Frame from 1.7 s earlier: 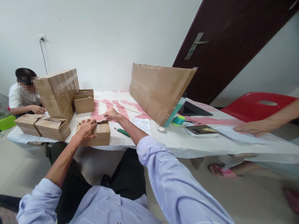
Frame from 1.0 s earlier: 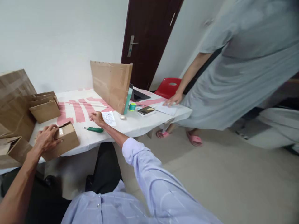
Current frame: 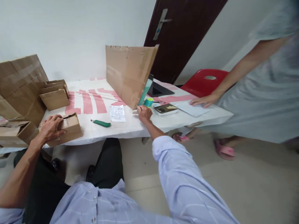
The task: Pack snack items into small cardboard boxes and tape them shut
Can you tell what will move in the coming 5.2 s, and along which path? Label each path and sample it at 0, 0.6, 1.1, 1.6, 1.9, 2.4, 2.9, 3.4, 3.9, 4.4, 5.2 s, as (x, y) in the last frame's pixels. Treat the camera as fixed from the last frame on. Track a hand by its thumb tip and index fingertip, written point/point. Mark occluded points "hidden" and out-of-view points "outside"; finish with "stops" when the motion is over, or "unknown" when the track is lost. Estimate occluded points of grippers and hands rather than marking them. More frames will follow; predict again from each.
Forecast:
small cardboard box: (64, 130) (66, 130) (64, 133) (59, 135) (60, 135) (59, 135) (58, 136) (63, 135) (62, 136) (62, 136) (49, 139)
pink snack packet: hidden hidden hidden hidden hidden hidden (63, 133) (66, 133) (65, 131) (66, 130) (56, 115)
crumpled tape wad: (135, 112) (133, 116) (130, 118) stops
left hand: (65, 130)/(65, 122) (65, 130)/(65, 122) (67, 135)/(68, 125) (48, 129)/(50, 125) (49, 130)/(50, 124) (46, 126)/(47, 128) (57, 141)/(49, 121) (58, 146)/(50, 123) (59, 145)/(51, 124) (60, 144)/(57, 124) (53, 128)/(43, 105)
right hand: (139, 108)/(137, 110) (134, 117)/(133, 117) (129, 120)/(131, 118) (131, 119)/(133, 116) (106, 111)/(105, 111) (75, 129)/(74, 128) (69, 132)/(68, 133) (73, 133)/(72, 131) (67, 135)/(65, 128) (69, 135)/(66, 128) (56, 111)/(56, 98)

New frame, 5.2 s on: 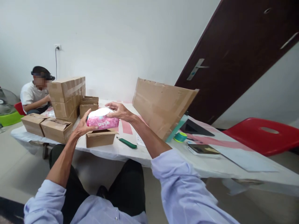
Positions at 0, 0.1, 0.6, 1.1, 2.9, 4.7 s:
small cardboard box: (101, 136) (101, 136) (101, 136) (101, 136) (101, 134) (91, 122)
pink snack packet: (102, 119) (103, 119) (101, 101) (94, 114) hidden hidden
left hand: (98, 128)/(91, 110) (98, 124)/(90, 108) (92, 115)/(79, 90) (89, 117)/(86, 110) unknown
right hand: (106, 116)/(105, 107) (108, 112)/(106, 104) (116, 104)/(110, 100) (101, 112)/(100, 117) (112, 128)/(111, 129) (104, 117)/(104, 117)

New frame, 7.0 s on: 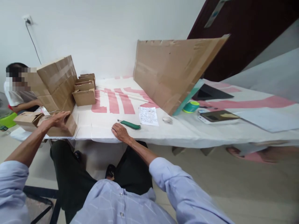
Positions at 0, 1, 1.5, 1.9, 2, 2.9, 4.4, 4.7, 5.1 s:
small cardboard box: hidden (90, 133) (100, 133) (102, 132) (101, 131) (93, 124) (95, 122) stops
right hand: (112, 130)/(112, 131) (105, 125)/(106, 122) (119, 122)/(117, 120) (121, 121)/(119, 119) (121, 120)/(119, 119) (95, 123)/(95, 124) (97, 120)/(97, 122) stops

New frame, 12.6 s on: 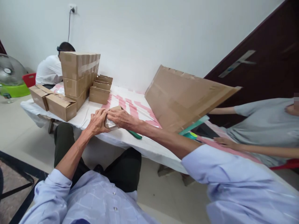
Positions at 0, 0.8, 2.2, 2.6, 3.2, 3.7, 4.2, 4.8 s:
small cardboard box: (112, 118) (109, 115) (109, 115) (101, 117) (100, 121) (102, 122) (102, 122) (104, 126)
left hand: (109, 131)/(110, 110) (99, 126)/(98, 107) (98, 126)/(97, 105) (94, 125)/(88, 105) (90, 128)/(85, 110) (90, 125)/(89, 115) (90, 130)/(89, 111) (90, 134)/(93, 115)
right hand: (110, 119)/(108, 121) (139, 97)/(139, 101) (126, 127)/(128, 129) (126, 121)/(125, 122) (125, 121)/(123, 121) (124, 120)/(123, 120) (123, 118)/(120, 118) (113, 114)/(110, 113)

